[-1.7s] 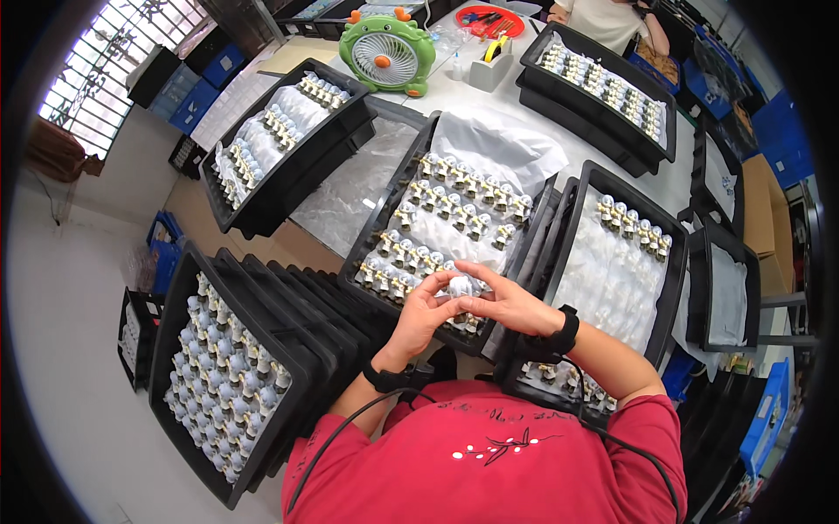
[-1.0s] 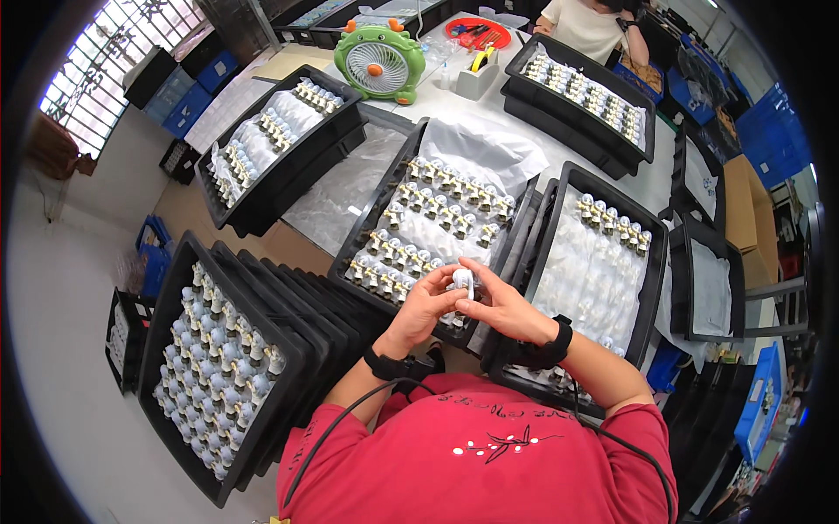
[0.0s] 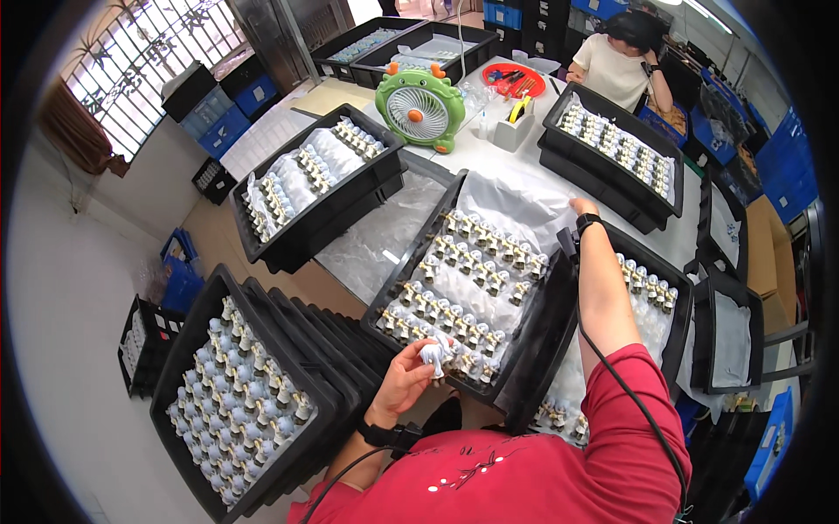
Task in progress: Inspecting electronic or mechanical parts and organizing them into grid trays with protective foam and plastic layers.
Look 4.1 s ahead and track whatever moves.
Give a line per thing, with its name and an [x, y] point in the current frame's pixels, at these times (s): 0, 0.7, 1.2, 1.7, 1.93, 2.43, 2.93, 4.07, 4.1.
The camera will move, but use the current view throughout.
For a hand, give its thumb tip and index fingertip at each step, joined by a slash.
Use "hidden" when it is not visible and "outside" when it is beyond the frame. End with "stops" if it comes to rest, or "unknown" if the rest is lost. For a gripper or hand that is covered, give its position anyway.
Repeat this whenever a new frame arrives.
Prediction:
small white and gold figurines: [437, 354] [470, 343] [509, 341] [456, 245] [462, 234] [467, 205] stops
white protective foam sheet: [518, 207] [506, 229] [496, 260] [495, 268] [496, 269] [502, 249] [500, 245] [495, 253] [495, 254]
left hand: [432, 366]/[435, 341] [465, 360]/[471, 332] [502, 357]/[512, 327] [463, 251]/[456, 233] [472, 237]/[466, 222] [472, 213]/[464, 198] [479, 207]/[472, 190] stops
right hand: [568, 199]/[576, 204] [537, 279]/[518, 263] [487, 286]/[483, 247] [541, 278]/[542, 254] [544, 271]/[537, 259] [540, 278]/[544, 274] [541, 246]/[553, 246] [535, 255]/[530, 238] [537, 253]/[531, 237]

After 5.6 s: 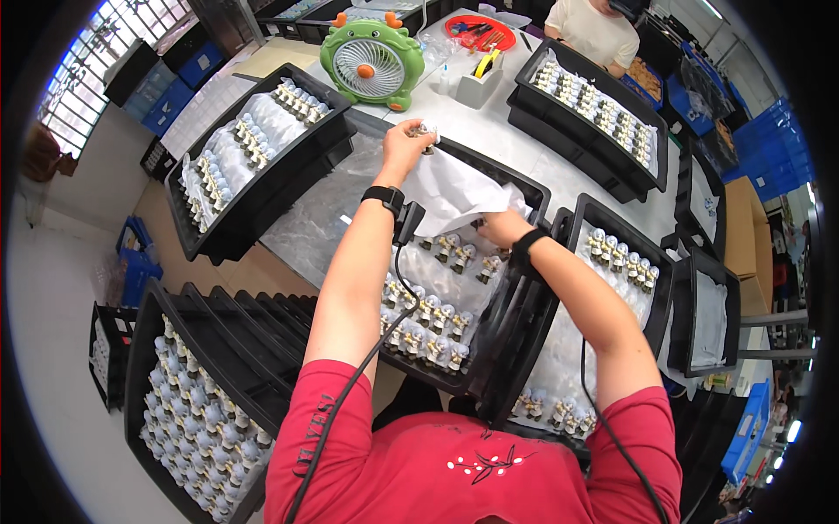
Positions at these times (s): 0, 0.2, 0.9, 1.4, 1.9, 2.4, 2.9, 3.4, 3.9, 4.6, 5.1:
small white and gold figurines: [426, 135] [413, 136] [417, 136] [413, 137] [405, 140] [406, 145] [407, 138] [413, 146] [415, 144] [401, 146] [395, 149]
white protective foam sheet: [459, 191] [450, 189] [451, 186] [452, 186] [447, 189] [451, 203] [443, 207] [443, 226] stops
left hand: [431, 136]/[419, 124] [425, 137]/[412, 125] [427, 137]/[415, 126] [421, 139]/[410, 128] [412, 144]/[403, 131] [410, 146]/[407, 138] [414, 143]/[408, 131] [417, 146]/[416, 139] [419, 143]/[419, 135] [405, 145]/[404, 138] [396, 146]/[397, 140]
right hand: [476, 235]/[476, 213] [475, 224]/[476, 191] [472, 236]/[472, 184] [485, 201]/[492, 177] [503, 206]/[497, 204] [523, 194]/[527, 193] [508, 241]/[509, 233] [509, 215]/[508, 205] [515, 216]/[524, 222] [512, 217]/[520, 223] [525, 214]/[520, 199]

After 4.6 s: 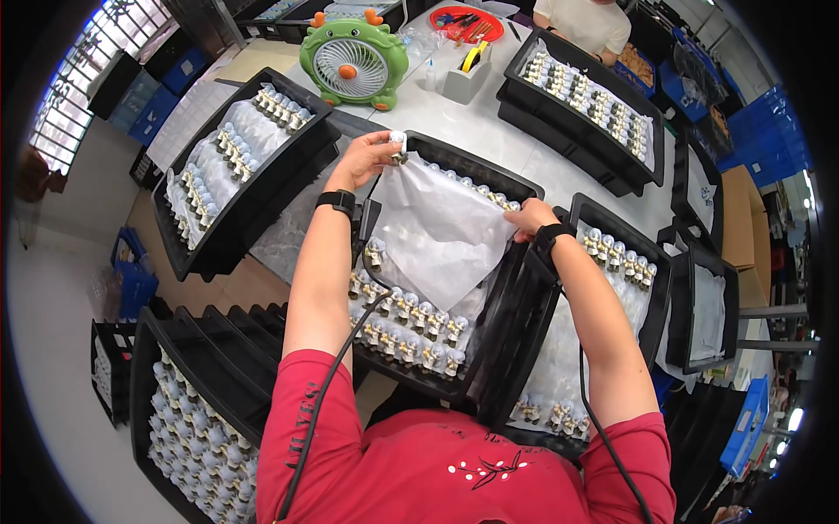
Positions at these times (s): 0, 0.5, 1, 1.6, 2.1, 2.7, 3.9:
small white and gold figurines: [396, 145] [389, 149] [409, 142] [408, 142] [408, 143] [432, 166] [428, 158]
white protective foam sheet: [440, 229] [445, 226] [449, 222] [450, 219] [447, 219] [456, 224] [460, 216]
left hand: [400, 145]/[399, 137] [391, 146]/[392, 139] [409, 140]/[410, 133] [411, 140]/[408, 131] [413, 144]/[410, 132] [432, 169]/[433, 154] [429, 166]/[431, 154]
right hand: [512, 217]/[520, 224] [525, 214]/[520, 198] [525, 213]/[519, 201] [527, 208]/[526, 189] [533, 200]/[532, 192] [531, 205]/[526, 203] [531, 197]/[528, 196]

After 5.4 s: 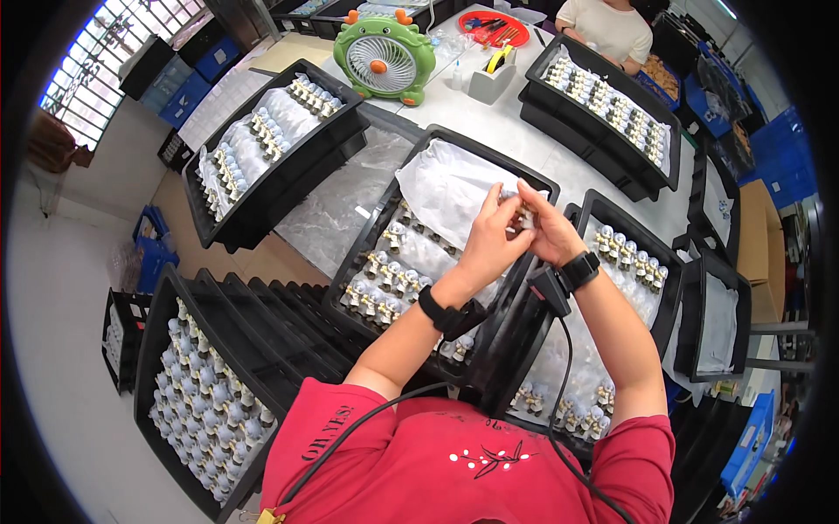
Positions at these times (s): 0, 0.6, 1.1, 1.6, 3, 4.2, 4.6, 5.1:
small white and gold figurines: [516, 210] [594, 298] [603, 320] stops
white protective foam sheet: [452, 191] [452, 191] [469, 211] [457, 235] [447, 253] [453, 245] [464, 239] [459, 239]
left hand: [529, 231]/[523, 199] [437, 212]/[424, 194] [414, 208]/[409, 198] [387, 252]/[391, 246] [385, 263]/[372, 245] [418, 168]/[404, 161] [413, 170]/[412, 169] [416, 171]/[417, 166]
right hand: [522, 185]/[516, 201] [593, 285]/[587, 286] [595, 306]/[594, 310] [590, 312]/[594, 311] [595, 312]/[598, 308] [524, 226]/[525, 226] [542, 219]/[541, 226] [530, 221]/[546, 211]

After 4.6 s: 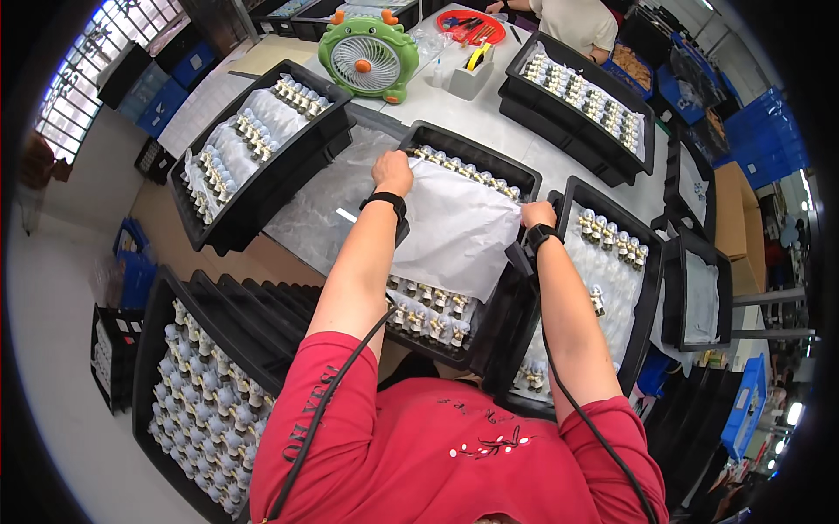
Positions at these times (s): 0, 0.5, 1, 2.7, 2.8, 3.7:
white protective foam sheet: [455, 228] [449, 228] [449, 224] [454, 213] [452, 215] [467, 202]
left hand: [400, 165]/[398, 164] [403, 166]/[403, 161] [397, 172]/[397, 170] [411, 150]/[417, 147] [409, 149]/[414, 146] [443, 151]/[442, 133]
right hand: [525, 207]/[524, 213] [515, 209]/[529, 199] [522, 210]/[523, 196] [520, 194]/[520, 188] [521, 194]/[522, 188] [518, 193]/[526, 177]

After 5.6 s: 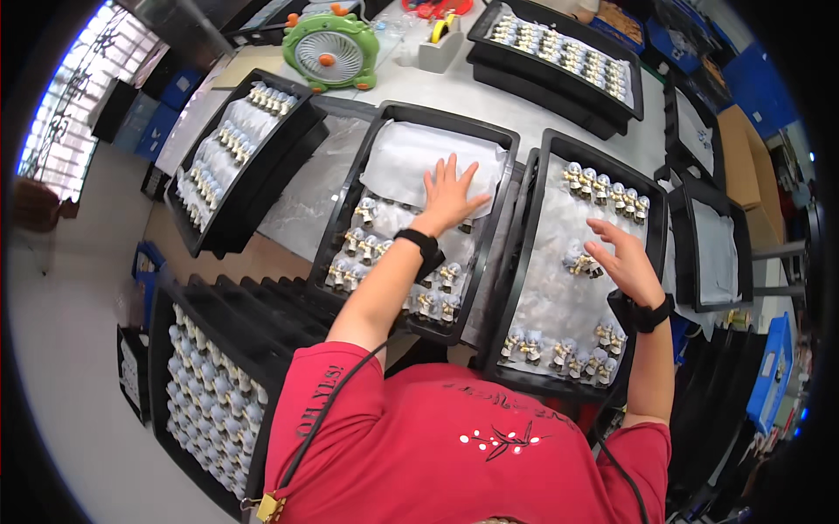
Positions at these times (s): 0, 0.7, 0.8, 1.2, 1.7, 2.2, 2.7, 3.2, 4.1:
left hand: [482, 195]/[473, 164] [386, 190]/[374, 183] [382, 191]/[372, 184] [390, 194]/[374, 181] [435, 221]/[423, 193] [430, 223]/[419, 195] unknown
right hand: [591, 246]/[592, 225] [477, 238]/[479, 219] [482, 237]/[482, 222] [475, 243]/[479, 236] [471, 257]/[471, 241] [556, 262]/[547, 224] [604, 290]/[611, 261] [592, 295]/[596, 268] [589, 293]/[599, 260]

